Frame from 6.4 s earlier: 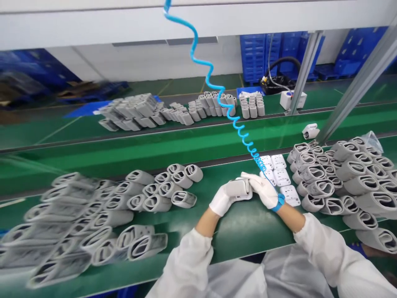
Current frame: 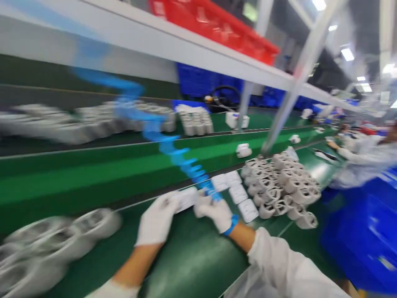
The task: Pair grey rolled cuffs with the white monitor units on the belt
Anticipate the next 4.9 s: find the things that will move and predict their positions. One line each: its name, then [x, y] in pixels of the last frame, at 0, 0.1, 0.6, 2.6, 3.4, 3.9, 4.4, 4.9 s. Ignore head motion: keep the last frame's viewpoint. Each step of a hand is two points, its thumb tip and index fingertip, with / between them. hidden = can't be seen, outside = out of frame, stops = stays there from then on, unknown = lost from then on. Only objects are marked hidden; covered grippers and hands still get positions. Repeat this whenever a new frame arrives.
grey rolled cuff: [202, 204] [205, 202] [207, 209] [172, 228] [180, 224] [186, 228] [209, 214] [217, 193]
white monitor unit: [185, 199] [184, 201] [187, 209] hidden [192, 215] [186, 214] [206, 202] [208, 190]
left hand: [179, 197]/[175, 197] [170, 198]/[170, 198] [161, 206]/[179, 191] unknown
right hand: [190, 211]/[194, 198] [192, 209]/[195, 192] [187, 214]/[187, 199] [169, 230]/[178, 216] [198, 201]/[186, 198] [189, 217]/[185, 205] [193, 213]/[192, 200] [190, 225]/[187, 211]

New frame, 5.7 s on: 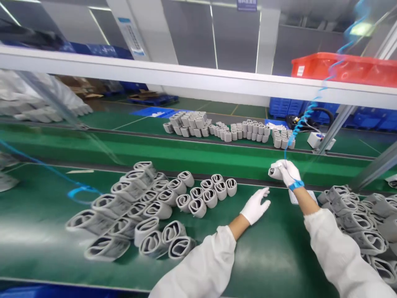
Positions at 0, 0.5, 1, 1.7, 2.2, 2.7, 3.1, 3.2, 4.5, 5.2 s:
grey rolled cuff: [275, 173] [307, 173] stops
white monitor unit: [277, 166] [307, 169] stops
grey rolled cuff: [231, 187] [231, 187] [249, 200] [292, 248] [291, 249] [282, 207] [280, 206] [279, 207] [280, 206] [281, 203]
white monitor unit: [294, 197] [294, 197] [294, 197] [294, 197] [290, 199] [271, 192] [265, 194] [266, 195] [274, 195] [275, 205]
left hand: [268, 203]/[269, 189] [270, 206]/[275, 199] [243, 208]/[251, 197] [259, 206]/[264, 202] [290, 210]/[291, 194] [272, 197]/[264, 180] [265, 189]/[263, 190] [265, 189]/[264, 190] [275, 199]/[282, 192] [277, 200]/[275, 192]
right hand: [277, 165]/[275, 165] [235, 190]/[233, 172] [242, 207]/[242, 196] [289, 241]/[284, 225] [294, 236]/[281, 225] [281, 207]/[281, 196] [281, 208]/[278, 197] [281, 208]/[278, 197] [281, 209]/[280, 198] [278, 211]/[280, 196]

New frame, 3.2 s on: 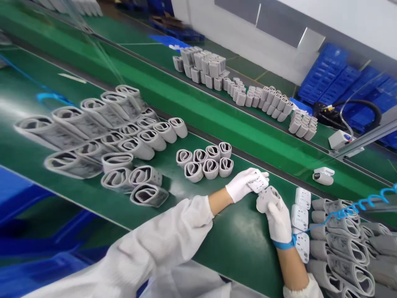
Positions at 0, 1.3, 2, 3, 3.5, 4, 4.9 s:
grey rolled cuff: [267, 199] [268, 201] [270, 198] [257, 199] [255, 203] [257, 191] [268, 187]
white monitor unit: [259, 182] [266, 188] [262, 197] [262, 188] [260, 194] [260, 183] [264, 195]
left hand: [260, 175]/[259, 175] [267, 192]/[279, 186] [268, 191]/[269, 180] [269, 191]/[270, 191] [272, 201]/[269, 198] [269, 191]/[269, 182] [269, 212]/[273, 173]

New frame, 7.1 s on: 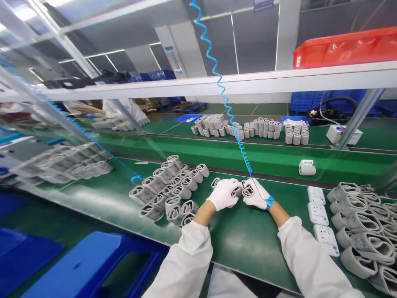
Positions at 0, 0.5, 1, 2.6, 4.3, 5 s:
grey rolled cuff: [248, 191] [249, 186] [250, 182] [327, 288] [287, 203] [284, 204]
white monitor unit: [326, 240] [326, 240] [326, 240] [326, 240] [273, 195] [273, 199]
left hand: [235, 198]/[241, 189] [237, 198]/[242, 196] [230, 174]/[230, 168] [262, 198]/[268, 197] [274, 191]/[272, 190] [269, 189]/[278, 186]

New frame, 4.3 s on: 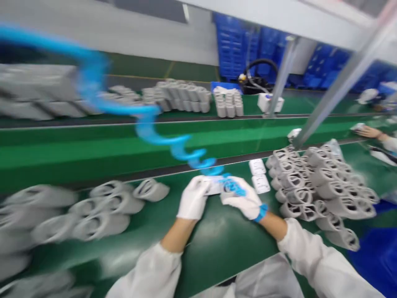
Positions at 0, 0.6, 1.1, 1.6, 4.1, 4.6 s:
grey rolled cuff: [230, 190] [226, 192] [227, 195] [226, 196] [224, 198] [217, 182]
white monitor unit: [213, 185] [208, 193] [211, 196] [214, 195] [225, 187] [224, 192]
left hand: [212, 181]/[210, 180] [202, 185]/[215, 175] [208, 192]/[218, 176] [211, 197]/[212, 178] [228, 193]/[225, 187] [214, 179]/[218, 176]
right hand: [221, 204]/[225, 179] [225, 191]/[224, 182] [221, 196]/[222, 185] [218, 203]/[225, 194] [230, 193]/[227, 183] [231, 188]/[227, 175]

